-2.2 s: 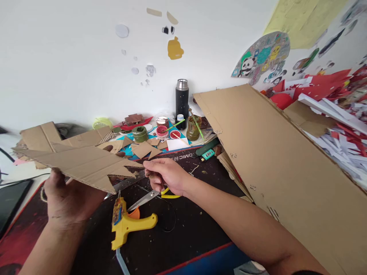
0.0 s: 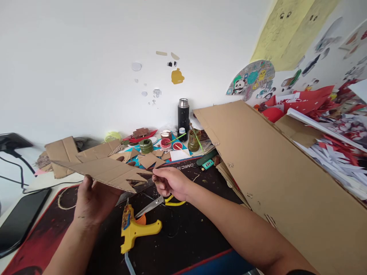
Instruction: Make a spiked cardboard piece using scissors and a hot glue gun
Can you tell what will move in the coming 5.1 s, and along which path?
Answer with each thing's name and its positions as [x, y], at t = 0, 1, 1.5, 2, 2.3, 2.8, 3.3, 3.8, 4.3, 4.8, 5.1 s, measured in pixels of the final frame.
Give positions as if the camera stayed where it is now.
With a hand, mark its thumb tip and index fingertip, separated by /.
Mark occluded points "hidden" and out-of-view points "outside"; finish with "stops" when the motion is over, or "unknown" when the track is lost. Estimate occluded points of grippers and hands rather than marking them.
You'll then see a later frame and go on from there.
left hand: [88, 174]/[112, 156] [88, 175]/[117, 157] [91, 174]/[117, 157] [89, 173]/[116, 157] [90, 172]/[117, 157] [87, 175]/[115, 156] [88, 175]/[112, 153] [81, 174]/[105, 152] [82, 173]/[109, 154] [89, 171]/[114, 155] [90, 171]/[116, 156]

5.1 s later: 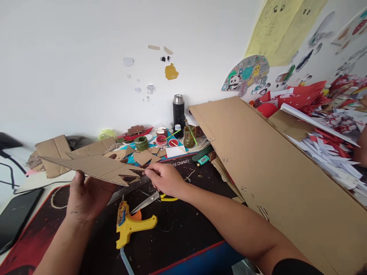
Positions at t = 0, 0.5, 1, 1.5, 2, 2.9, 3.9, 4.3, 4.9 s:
left hand: [80, 168]/[109, 153] [76, 170]/[101, 151] [79, 168]/[101, 152] [76, 168]/[103, 153] [81, 170]/[109, 154] [82, 169]/[106, 154] [76, 166]/[102, 153] [78, 166]/[109, 156] [81, 168]/[104, 153]
right hand: [144, 171]/[142, 177] [145, 171]/[144, 179] [148, 173]/[143, 177] [146, 172]/[143, 174] [148, 172]/[145, 177] [150, 174]/[147, 177] [144, 174]/[145, 174] [147, 173]/[148, 172] [148, 173]/[150, 175]

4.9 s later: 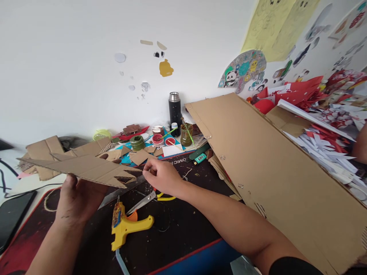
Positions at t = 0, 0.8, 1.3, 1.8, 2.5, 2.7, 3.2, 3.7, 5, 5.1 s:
left hand: [70, 170]/[96, 154] [66, 170]/[88, 154] [65, 170]/[90, 153] [59, 169]/[85, 154] [61, 170]/[88, 153] [67, 168]/[93, 152] [69, 171]/[93, 152] [69, 172]/[93, 154] [72, 173]/[98, 156] [74, 172]/[97, 156]
right hand: [144, 173]/[145, 174] [139, 182]/[140, 184] [137, 185]/[138, 187] [136, 186]/[139, 190] [138, 175]/[144, 175] [140, 173]/[145, 171] [141, 173]/[145, 170] [143, 173]/[145, 172] stops

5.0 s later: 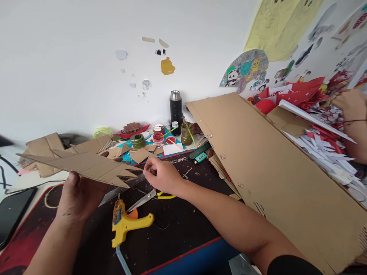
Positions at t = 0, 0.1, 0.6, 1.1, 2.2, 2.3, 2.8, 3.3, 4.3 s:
spiked cardboard piece: [92, 167] [92, 167] [91, 166] [84, 165] [92, 165] [95, 165] [98, 165] [97, 165] [89, 164]
left hand: [73, 170]/[99, 154] [75, 169]/[98, 154] [74, 168]/[97, 152] [66, 167]/[95, 151] [78, 168]/[103, 155] [86, 169]/[107, 155] [91, 170]/[109, 154] unknown
right hand: [144, 173]/[146, 171] [145, 173]/[146, 172] [147, 173]/[146, 172] [144, 175]/[146, 175] [134, 183]/[138, 179] [134, 181]/[139, 181] [136, 179]/[137, 178] [139, 179]/[137, 176] [139, 174]/[141, 175]

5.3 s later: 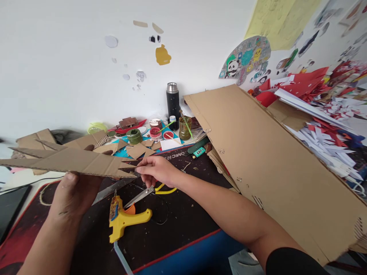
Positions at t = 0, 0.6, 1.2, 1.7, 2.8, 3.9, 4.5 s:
spiked cardboard piece: [81, 162] [83, 162] [71, 161] [65, 161] [71, 161] [69, 159] [74, 154]
left hand: [77, 169]/[95, 147] [84, 171]/[97, 146] [67, 169]/[82, 148] [62, 169]/[72, 149] [74, 168]/[86, 147] [74, 164]/[89, 149] [95, 163]/[99, 157]
right hand: [135, 171]/[138, 171] [138, 170]/[140, 169] [140, 170]/[142, 169] [141, 169]/[146, 174] [129, 172]/[134, 180] [124, 182]/[129, 172] [130, 171]/[134, 179]

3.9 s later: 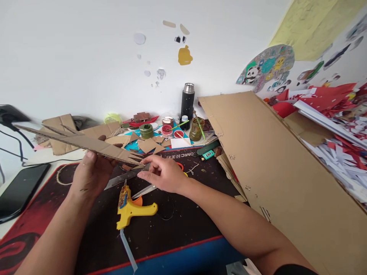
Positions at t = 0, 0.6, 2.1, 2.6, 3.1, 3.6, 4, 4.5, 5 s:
spiked cardboard piece: [91, 144] [96, 140] [111, 147] [99, 145] [97, 145] [97, 143] [95, 143] [98, 144] [101, 143]
scissors with red and yellow handles: [153, 187] [153, 187] [153, 187] [153, 187] [153, 187] [165, 179] [166, 179] [166, 179] [170, 181]
left hand: [95, 150]/[108, 137] [113, 151]/[115, 146] [109, 148]/[105, 146] [95, 146]/[89, 146] [95, 144]/[90, 143] [95, 143]/[89, 142] [94, 143]/[89, 141] [98, 143]/[92, 141] [100, 143]/[94, 142]
right hand: [136, 174]/[140, 165] [143, 164]/[144, 172] [147, 160]/[149, 165] [141, 182]/[143, 179] [140, 196]/[143, 189] [174, 185]/[166, 179] [173, 183]/[164, 175] [170, 182]/[164, 175] [177, 187]/[170, 179]

